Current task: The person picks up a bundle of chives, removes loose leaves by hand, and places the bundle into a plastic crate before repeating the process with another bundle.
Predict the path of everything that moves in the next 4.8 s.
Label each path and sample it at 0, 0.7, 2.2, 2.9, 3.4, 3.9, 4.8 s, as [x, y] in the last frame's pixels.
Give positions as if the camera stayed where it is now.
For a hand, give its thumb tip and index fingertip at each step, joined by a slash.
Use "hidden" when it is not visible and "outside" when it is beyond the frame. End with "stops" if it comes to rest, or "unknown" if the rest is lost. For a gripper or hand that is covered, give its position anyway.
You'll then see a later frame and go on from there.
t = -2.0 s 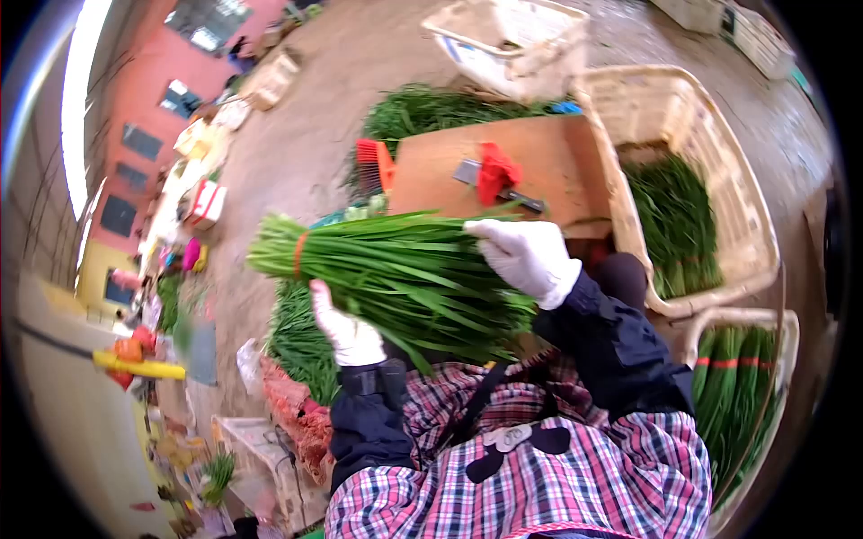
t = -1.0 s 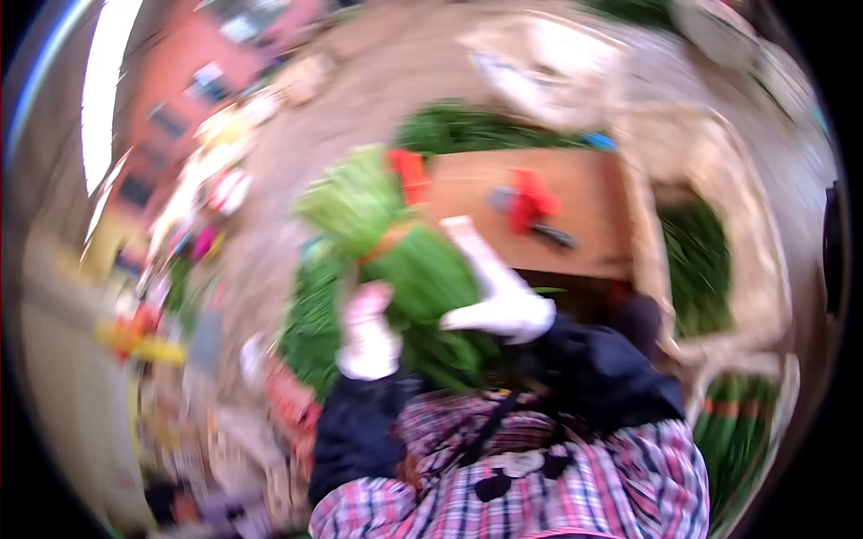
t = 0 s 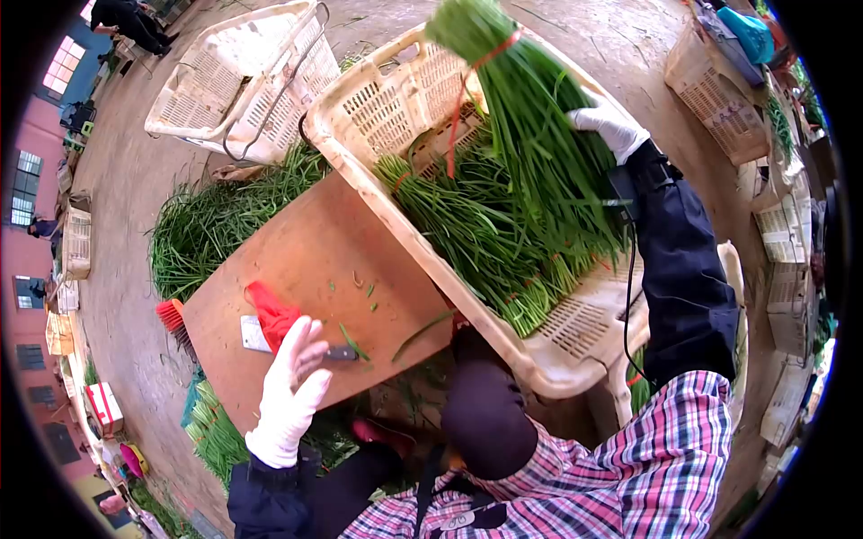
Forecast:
chive bundle tied with red band: [539, 128] [456, 200] hidden hidden hidden hidden [488, 363]
chive bundle tied with red band: hidden hidden [291, 364] [291, 364] [283, 363] [280, 386] [286, 434]
left hand: [328, 375]/[304, 320] [317, 339]/[307, 318] [354, 517]/[349, 510] [223, 432]/[218, 427] [229, 381]/[212, 386] [217, 395]/[205, 400] outside
right hand: [566, 119]/[551, 81] [453, 177]/[456, 159] [402, 282]/[381, 230] [343, 413]/[323, 392] [353, 387]/[342, 374] [350, 395]/[346, 380] outside

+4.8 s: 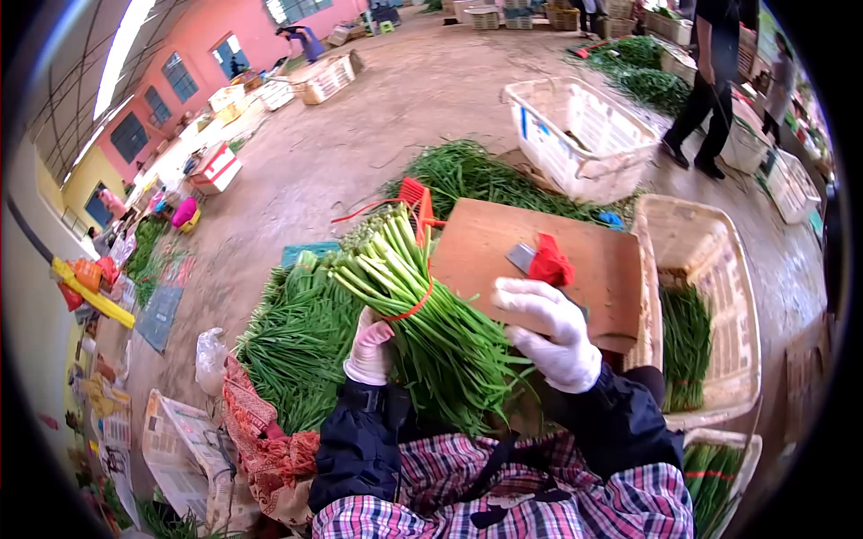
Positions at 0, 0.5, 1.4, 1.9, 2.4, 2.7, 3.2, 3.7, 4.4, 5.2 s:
chive bundle tied with red band: [434, 330] [492, 375] [487, 365] [494, 377] [484, 371] stops
left hand: [388, 328]/[401, 284] [503, 402]/[522, 357] [512, 384]/[506, 337] [529, 394]/[528, 350] [516, 374]/[507, 339] [519, 376]/[503, 340] [521, 378]/[501, 341] [518, 383]/[495, 344] [523, 370]/[494, 335] [520, 374]/[489, 340]
right hand: [510, 338]/[504, 299] [546, 356]/[541, 338] [544, 352]/[534, 319] [542, 322]/[552, 312] [563, 345]/[556, 333] [547, 344]/[550, 328] [541, 334]/[549, 326] [583, 285]/[590, 285] [538, 360]/[550, 352] [654, 335]/[635, 347]

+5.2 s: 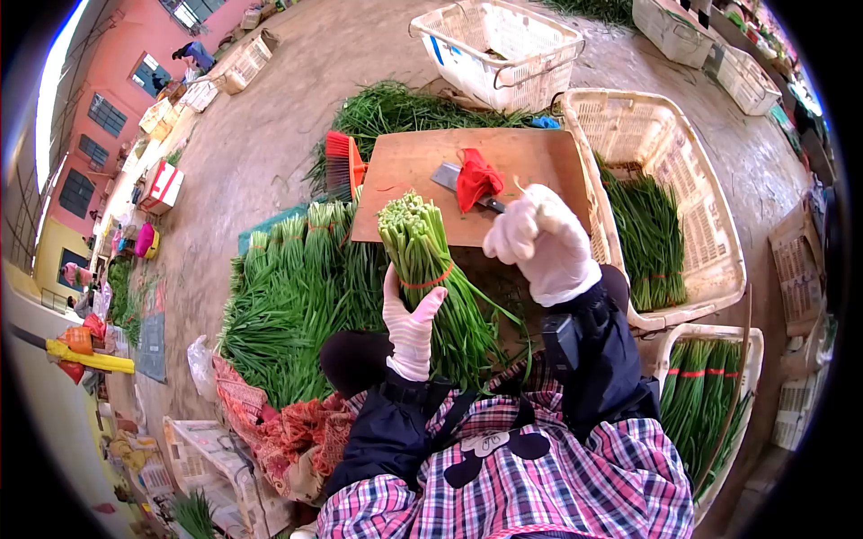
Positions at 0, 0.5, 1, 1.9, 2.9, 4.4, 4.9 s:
chive bundle tied with red band: [442, 303] [426, 271] [456, 298] [488, 314] [470, 296] [470, 302] [467, 309]
left hand: [441, 289]/[402, 261] [419, 264]/[384, 233] [443, 289]/[434, 232] [454, 295]/[471, 251] [472, 272]/[458, 232] [480, 278]/[455, 239] [479, 290]/[449, 249]
right hand: [548, 209]/[531, 229] [437, 313]/[456, 233] [488, 312]/[464, 262] [488, 248]/[491, 227] [487, 198]/[492, 191] [470, 261]/[474, 253] [444, 266]/[441, 258]

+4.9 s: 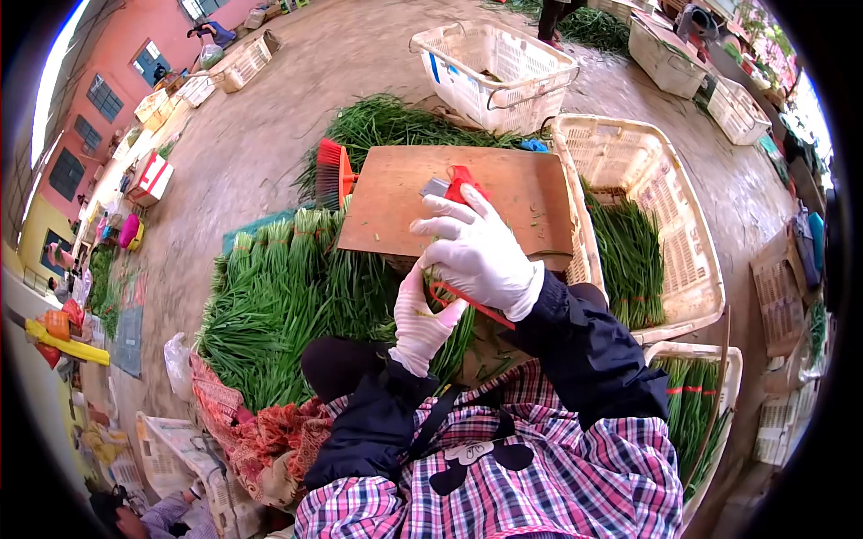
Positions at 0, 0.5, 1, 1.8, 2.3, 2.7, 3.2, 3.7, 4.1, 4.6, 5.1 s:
chive bundle tied with red band: [452, 317] [452, 297] [446, 309] [400, 294] [374, 289] [373, 299] [374, 306] [385, 296] [384, 282] [380, 294] [376, 290]
left hand: [464, 300]/[438, 258] [461, 319]/[431, 266] [426, 303]/[419, 272] [305, 270]/[323, 257] [261, 302]/[283, 284] [263, 297]/[283, 276] [271, 303]/[290, 278] [278, 302]/[301, 271] [282, 298]/[303, 267] [277, 305]/[292, 275] [277, 304]/[291, 277]
right hand: [436, 271]/[433, 263] [497, 291]/[470, 252] [466, 279]/[462, 233] [494, 300]/[488, 272] [551, 294]/[544, 281] [473, 360]/[459, 359] [426, 349]/[428, 331] [429, 336]/[437, 335] [447, 383]/[452, 378] [439, 326]/[437, 313] [422, 333]/[434, 323]

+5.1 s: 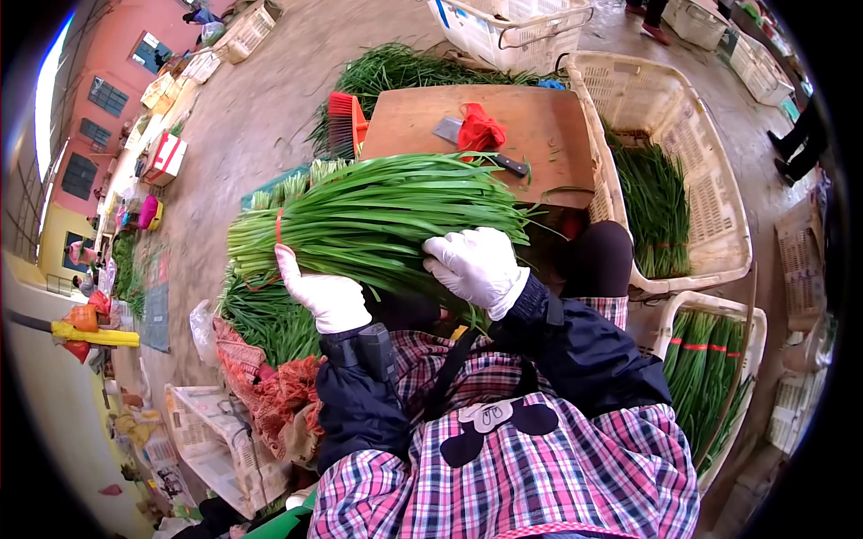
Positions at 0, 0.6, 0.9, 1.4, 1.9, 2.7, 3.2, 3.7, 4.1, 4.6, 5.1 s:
chive bundle tied with red band: [378, 222] [376, 225] [380, 225] [381, 222] [378, 224] [382, 201] [369, 198] [377, 208] [369, 203] [378, 203] [371, 170]
left hand: [275, 245]/[292, 218] [279, 244]/[297, 218] [280, 244]/[298, 218] [281, 246]/[298, 218] [281, 246]/[299, 216] [263, 237]/[284, 214] [252, 240]/[273, 218] [258, 239]/[282, 212] [258, 240]/[282, 201] [261, 239]/[283, 204] [259, 220]/[274, 193]
right hand: [428, 266]/[441, 255] [441, 255]/[433, 248] [434, 267]/[427, 249] [422, 266]/[427, 251] [419, 268]/[424, 257] [433, 369]/[419, 373] [448, 262]/[438, 250] [435, 252]/[438, 239] [420, 253]/[422, 241] [425, 250]/[426, 242] [456, 316]/[443, 275]

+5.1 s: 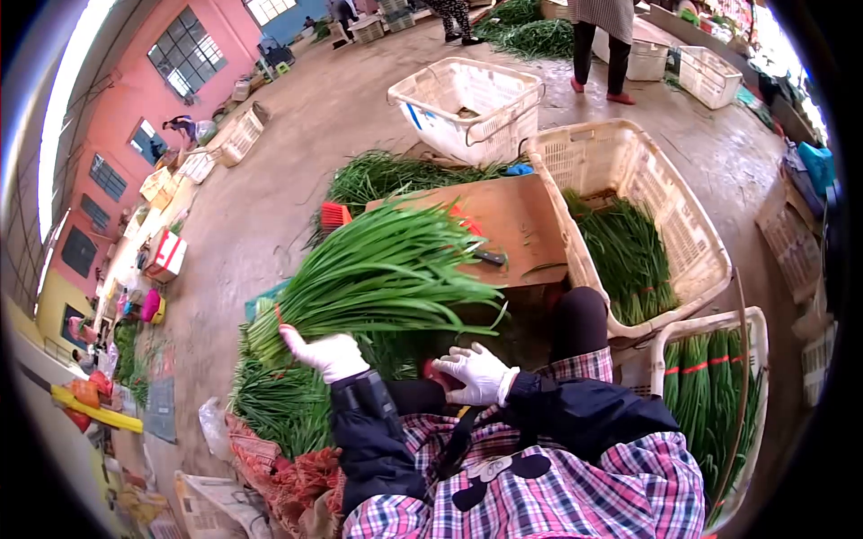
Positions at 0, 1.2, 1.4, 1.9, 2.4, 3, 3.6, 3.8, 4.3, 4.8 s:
chive bundle tied with red band: [367, 280] [411, 255] [419, 271] [419, 285] [433, 285] [429, 286] [426, 282] [426, 286] [424, 296] [428, 295]
left hand: [278, 325]/[287, 302] [431, 312]/[412, 292] [414, 308]/[413, 293] [407, 312]/[396, 291] [424, 315]/[410, 292] [415, 312]/[401, 297] [413, 312]/[400, 303] [411, 314]/[401, 309] [405, 317]/[398, 311] [419, 320]/[407, 311]
right hand: [453, 393]/[437, 361] [426, 283]/[427, 260] [433, 285]/[430, 272] [512, 242]/[523, 221] [489, 261]/[486, 245] [511, 230]/[514, 229] [435, 318]/[462, 276] [449, 311]/[468, 273] [508, 277]/[531, 254] [453, 317]/[442, 302]

